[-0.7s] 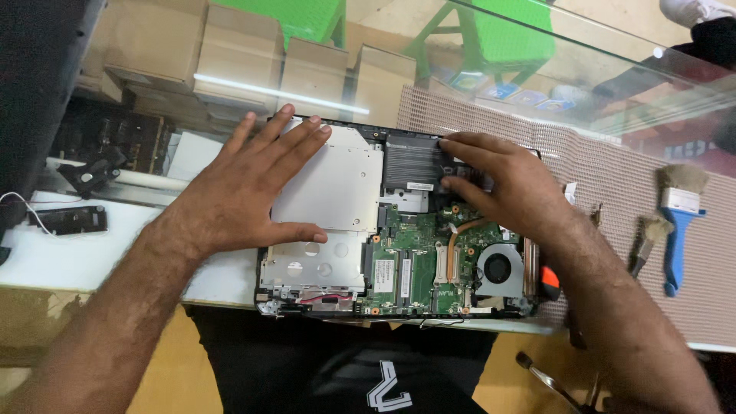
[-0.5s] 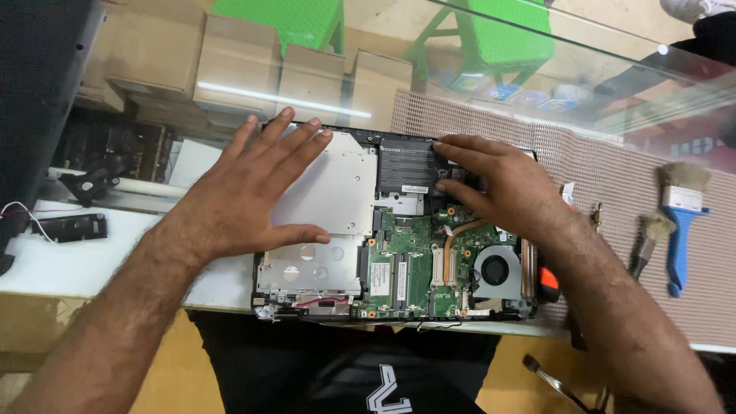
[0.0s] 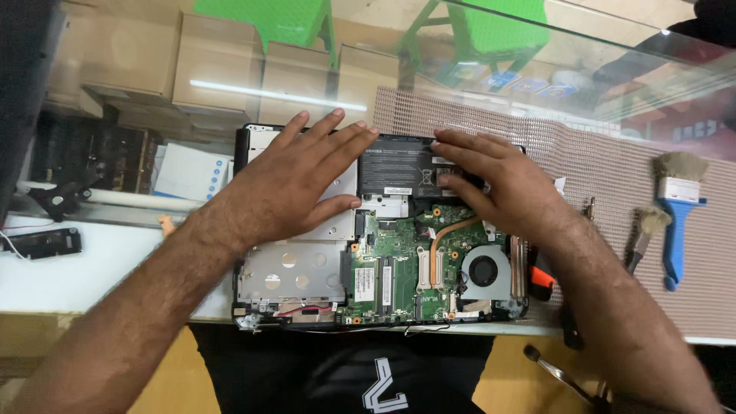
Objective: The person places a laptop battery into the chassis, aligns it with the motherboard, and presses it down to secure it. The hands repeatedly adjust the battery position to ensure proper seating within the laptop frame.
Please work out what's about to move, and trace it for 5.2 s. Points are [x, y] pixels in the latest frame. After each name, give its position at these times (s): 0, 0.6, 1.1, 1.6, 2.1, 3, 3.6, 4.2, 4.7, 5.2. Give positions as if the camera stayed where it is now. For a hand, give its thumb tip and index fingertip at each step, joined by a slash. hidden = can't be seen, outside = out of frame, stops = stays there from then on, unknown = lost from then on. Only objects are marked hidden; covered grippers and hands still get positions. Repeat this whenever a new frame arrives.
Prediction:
left hand: [358, 204]/[372, 134] [363, 200]/[373, 136] [377, 201]/[391, 143] [370, 188]/[391, 135] [338, 164]/[318, 105] [342, 190]/[340, 134] [379, 205]/[394, 143] [384, 188]/[410, 131] [387, 194]/[413, 135] [386, 198]/[407, 142]
right hand: [444, 180]/[429, 146] [465, 187]/[442, 146] [488, 189]/[458, 154] [463, 201]/[453, 148] [471, 204]/[466, 136] [473, 202]/[463, 148] [476, 206]/[461, 150] [474, 198]/[470, 139] [478, 198]/[468, 152] [475, 202]/[466, 157]

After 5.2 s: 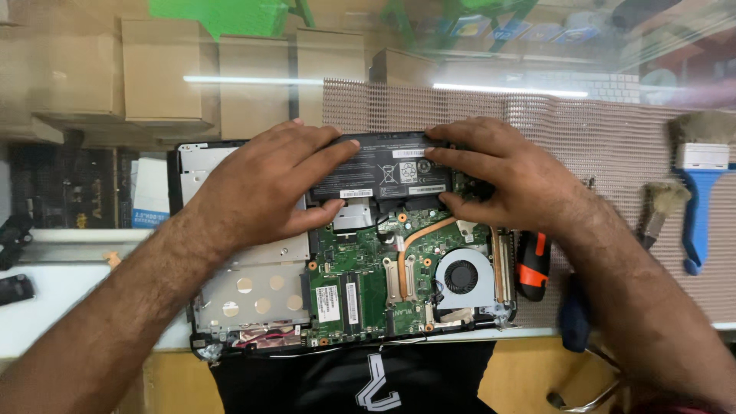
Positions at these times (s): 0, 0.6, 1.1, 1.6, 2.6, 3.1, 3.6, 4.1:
black Toshiba laptop battery: [381, 167] [380, 164] [384, 164] [381, 165] [408, 138] [435, 121] [407, 140] [417, 137]
left hand: [341, 207]/[354, 143] [340, 202]/[353, 142] [343, 210]/[353, 140] [342, 207]/[357, 143] [367, 188]/[333, 96] [378, 146]/[354, 61] [348, 178]/[347, 112] [371, 169]/[366, 124]
right hand: [445, 200]/[427, 152] [443, 195]/[429, 154] [446, 194]/[431, 152] [448, 196]/[430, 147] [494, 185]/[521, 91] [524, 141]/[517, 101] [498, 158]/[483, 119] [492, 148]/[487, 119]

